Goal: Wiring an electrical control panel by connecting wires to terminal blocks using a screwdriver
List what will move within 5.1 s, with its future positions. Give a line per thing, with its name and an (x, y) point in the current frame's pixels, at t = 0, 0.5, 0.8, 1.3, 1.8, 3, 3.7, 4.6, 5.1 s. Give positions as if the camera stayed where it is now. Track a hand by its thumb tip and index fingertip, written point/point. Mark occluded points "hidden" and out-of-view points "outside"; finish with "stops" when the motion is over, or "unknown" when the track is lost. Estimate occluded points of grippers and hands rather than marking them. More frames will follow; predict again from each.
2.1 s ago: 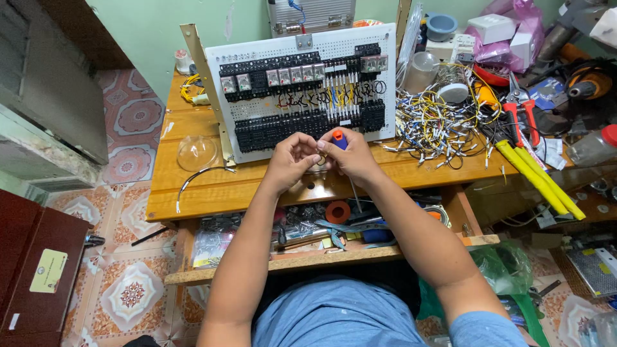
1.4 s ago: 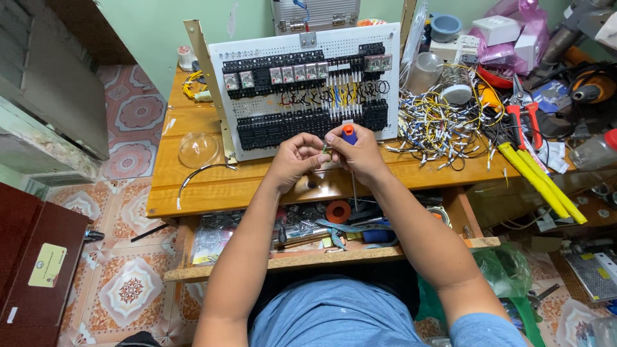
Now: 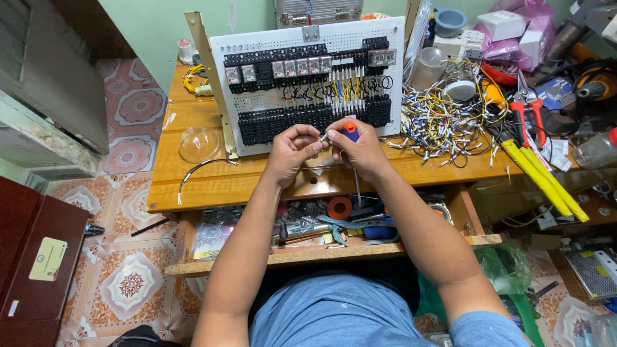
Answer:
blue and orange screwdriver: (351, 135) (352, 136) (354, 135) (355, 133) (351, 137) (353, 133) (351, 141) (343, 145) (339, 150)
short yellow wire with white ends: (324, 140) (325, 139) (328, 139) (331, 143) (329, 144) (327, 141) (330, 157) (267, 98) (268, 93)
left hand: (325, 144)/(319, 130) (325, 142)/(323, 132) (326, 141)/(323, 134) (327, 144)/(329, 140) (329, 144)/(330, 143) (327, 146)/(326, 147) (330, 164)/(329, 160) (268, 102)/(265, 107) (269, 96)/(266, 96)
right hand: (328, 133)/(327, 132) (329, 133)/(329, 130) (329, 131)/(331, 130) (332, 131)/(335, 132) (327, 140)/(329, 138) (331, 132)/(333, 134) (326, 144)/(327, 145) (321, 153)/(326, 156) (319, 160)/(322, 159)

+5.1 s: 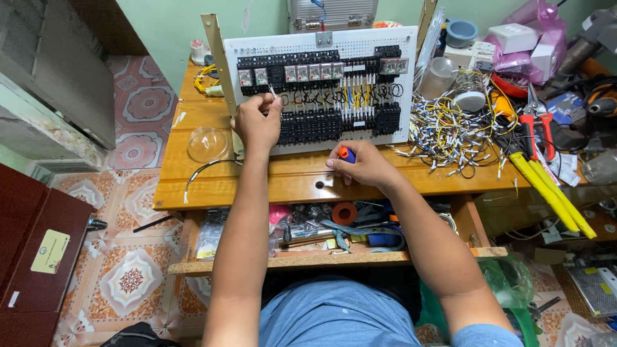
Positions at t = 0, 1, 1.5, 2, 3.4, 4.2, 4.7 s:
blue and orange screwdriver: (348, 156) (344, 161) (344, 162) (342, 163) (341, 167) stops
left hand: (280, 99)/(277, 99) (282, 103)/(277, 100) (281, 107)/(278, 99) (279, 103)/(264, 102) (281, 106)/(272, 101) (282, 105)/(273, 103) (289, 109)/(274, 99)
right hand: (328, 165)/(331, 164) (326, 172)/(326, 165) (325, 173)/(326, 166) stops

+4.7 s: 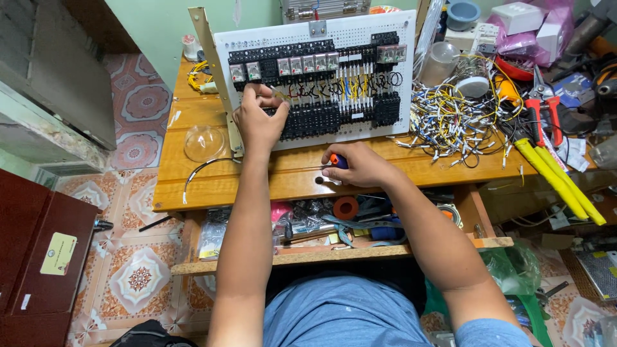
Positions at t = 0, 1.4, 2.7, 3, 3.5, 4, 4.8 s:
blue and orange screwdriver: (340, 163) (339, 164) (339, 164) (339, 165) (338, 162) (335, 143) (285, 120)
right hand: (324, 173)/(325, 163) (324, 173)/(324, 163) (323, 175)/(323, 166) (323, 176)/(323, 166) (325, 172)/(320, 160) (325, 151)/(328, 129) (293, 141)/(287, 135)

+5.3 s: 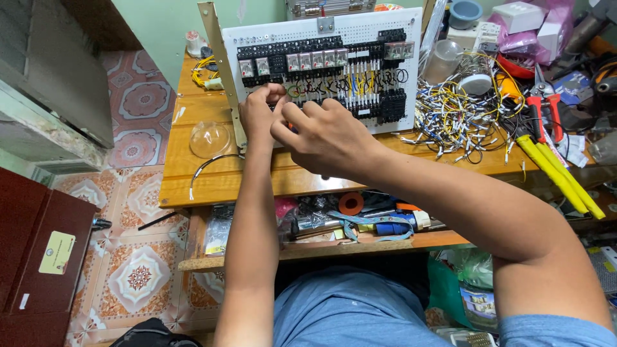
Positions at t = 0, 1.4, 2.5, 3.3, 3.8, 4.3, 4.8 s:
blue and orange screwdriver: (290, 125) (289, 123) (330, 138) (370, 148) stops
left hand: (287, 100)/(285, 93) (289, 100)/(285, 92) (300, 98)/(288, 97) (287, 93)/(282, 103) (299, 88)/(282, 96) (289, 86)/(282, 94) (287, 91)/(286, 94)
right hand: (294, 139)/(283, 122) (296, 137)/(275, 108) (323, 135)/(328, 130) (381, 129)/(381, 133) (376, 134)/(376, 136) stops

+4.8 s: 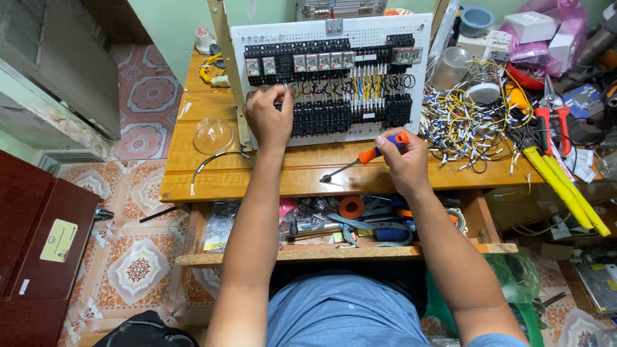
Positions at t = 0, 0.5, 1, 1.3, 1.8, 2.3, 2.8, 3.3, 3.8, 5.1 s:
blue and orange screwdriver: (369, 155) (368, 156) (367, 156) (367, 156) (367, 158) (365, 158) (364, 158) (364, 158) (363, 159) (301, 97)
right hand: (376, 140)/(377, 141) (376, 140)/(379, 141) (375, 141)/(377, 142) (375, 141)/(377, 143) (375, 142)/(377, 144) (376, 142)/(378, 143) (374, 143)/(377, 144) (374, 143)/(376, 146) (374, 144)/(376, 146) (294, 106)/(300, 90)

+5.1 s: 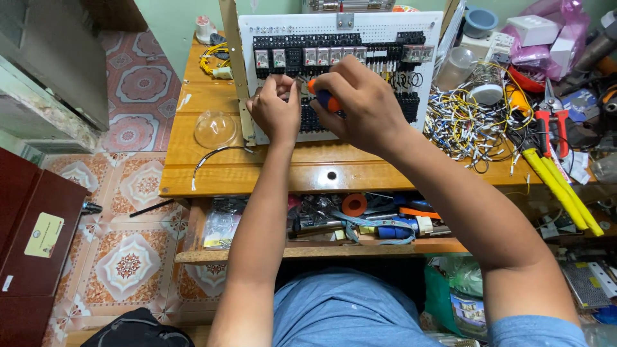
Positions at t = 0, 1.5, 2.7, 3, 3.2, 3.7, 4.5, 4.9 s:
blue and orange screwdriver: (319, 92) hidden hidden hidden (322, 87) (375, 104) (375, 122) (370, 126)
left hand: (296, 82)/(292, 86) (292, 89)/(287, 94) (287, 91)/(287, 95) (289, 94)/(292, 87) (296, 95)/(296, 85) (295, 96)/(294, 89) (299, 89)/(294, 86) (297, 90)/(294, 85)
right hand: (312, 100)/(319, 84) (300, 74)/(294, 76) (294, 84)/(297, 87) (291, 84)/(306, 91) (314, 84)/(331, 79) (401, 87)/(394, 92) (399, 111)/(390, 113) (392, 114)/(385, 117)

